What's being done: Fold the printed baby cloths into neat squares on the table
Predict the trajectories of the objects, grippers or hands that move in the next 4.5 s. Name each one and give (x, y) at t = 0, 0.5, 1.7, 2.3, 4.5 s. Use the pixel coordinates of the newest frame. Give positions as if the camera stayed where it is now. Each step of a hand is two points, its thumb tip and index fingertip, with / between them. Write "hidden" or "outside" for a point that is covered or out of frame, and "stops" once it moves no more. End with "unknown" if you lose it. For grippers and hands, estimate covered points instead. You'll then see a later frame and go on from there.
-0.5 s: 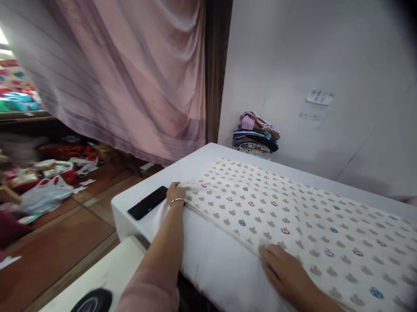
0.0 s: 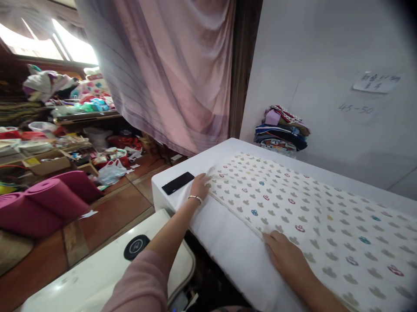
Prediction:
white mushroom-print baby cloth: (313, 208) (319, 206) (319, 206) (318, 205) (302, 197)
left hand: (207, 184)/(210, 179) (210, 198)/(220, 195) (210, 200)/(212, 201) (218, 198)/(224, 194) (227, 155)/(222, 156)
right hand: (270, 245)/(262, 239) (271, 242)/(262, 241) (271, 242)/(264, 245) (270, 240)/(266, 246) (315, 223)/(308, 215)

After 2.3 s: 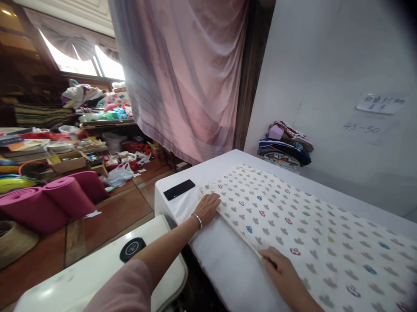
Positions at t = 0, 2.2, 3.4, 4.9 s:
white mushroom-print baby cloth: (314, 223) (301, 215) (275, 206) (291, 205)
left hand: (215, 207)/(222, 204) (229, 166)/(224, 166) (228, 167)/(225, 168) (217, 177)/(214, 177)
right hand: (263, 256)/(259, 262) (314, 244)/(307, 235) (276, 187)/(275, 183) (250, 222)/(246, 208)

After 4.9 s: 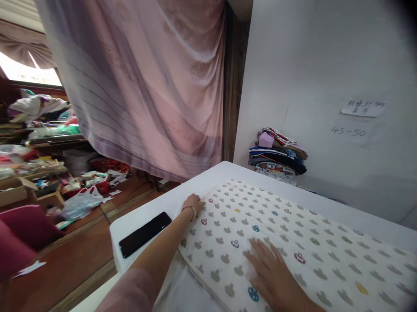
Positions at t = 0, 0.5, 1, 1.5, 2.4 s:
white mushroom-print baby cloth: (306, 243) (313, 252) (361, 308) (342, 291) outside
left hand: (204, 203)/(200, 204) (193, 206)/(191, 205) unknown
right hand: (255, 280)/(246, 255) outside/(237, 308) outside outside outside

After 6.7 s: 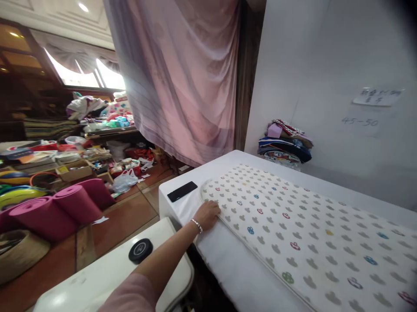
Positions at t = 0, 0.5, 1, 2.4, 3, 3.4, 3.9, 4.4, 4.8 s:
white mushroom-print baby cloth: (316, 221) (316, 223) (334, 230) outside outside outside outside outside outside
left hand: (215, 216)/(220, 215) (202, 192)/(199, 193) (237, 178)/(235, 182) outside outside outside outside outside outside

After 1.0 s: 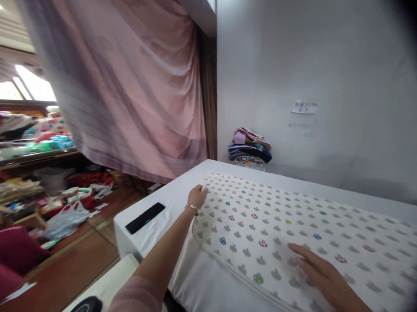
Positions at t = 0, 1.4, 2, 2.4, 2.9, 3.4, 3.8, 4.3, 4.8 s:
white mushroom-print baby cloth: (290, 221) (400, 265) (399, 265) (398, 266) (391, 261) (387, 263) (390, 266) (394, 270) (394, 271)
left hand: (207, 191)/(205, 194) (336, 309)/(340, 295) (330, 291)/(344, 291) (340, 280)/(348, 287) (323, 297)/outside (322, 303)/outside (316, 299)/outside (319, 307)/outside (294, 289)/(300, 273)
right hand: (293, 250)/(282, 238) outside outside outside outside outside outside outside outside

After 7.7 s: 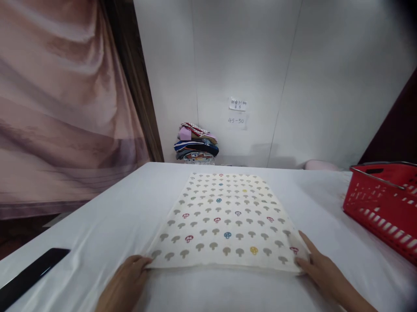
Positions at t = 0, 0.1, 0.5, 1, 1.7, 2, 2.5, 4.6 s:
left hand: (146, 267)/(152, 259) (155, 258)/(158, 248) (198, 235)/(198, 222) (201, 220)/(200, 209) (201, 220)/(200, 210) (200, 221)/(200, 211) (200, 221)/(199, 210) (197, 217)/(197, 210)
right hand: (298, 257)/(299, 234) (295, 252)/(292, 230) (271, 232)/(267, 221) unknown

